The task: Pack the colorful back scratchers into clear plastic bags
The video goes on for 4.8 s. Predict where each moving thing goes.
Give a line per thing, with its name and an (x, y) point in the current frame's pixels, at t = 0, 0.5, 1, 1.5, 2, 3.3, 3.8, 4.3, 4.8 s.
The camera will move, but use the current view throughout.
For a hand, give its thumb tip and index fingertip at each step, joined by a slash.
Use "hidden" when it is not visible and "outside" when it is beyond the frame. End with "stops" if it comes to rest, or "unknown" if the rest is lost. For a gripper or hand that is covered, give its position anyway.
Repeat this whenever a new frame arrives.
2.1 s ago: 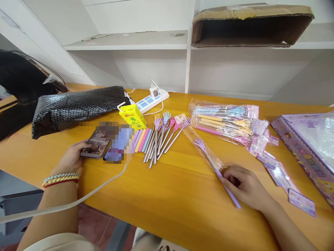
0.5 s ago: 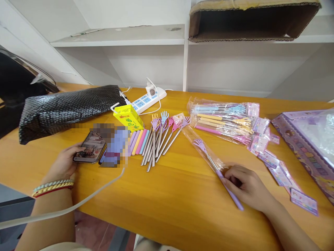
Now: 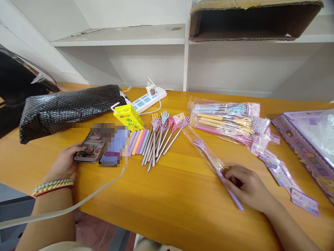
left hand: (88, 150)/(91, 143) (88, 150)/(91, 143) (89, 150)/(91, 143) (97, 153)/(98, 144) (100, 152)/(98, 143) (81, 150)/(92, 143) (75, 155)/(88, 142) (79, 156)/(88, 143) (79, 156)/(88, 142)

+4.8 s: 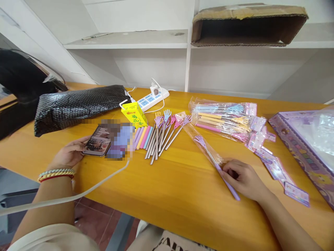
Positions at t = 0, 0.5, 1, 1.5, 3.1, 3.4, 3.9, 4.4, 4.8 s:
left hand: (87, 148)/(95, 137) (86, 148)/(95, 136) (85, 149)/(94, 137) (90, 150)/(96, 136) (93, 148)/(100, 137) (92, 148)/(98, 137) (100, 147)/(102, 136) (101, 145)/(103, 136) (104, 145)/(104, 137)

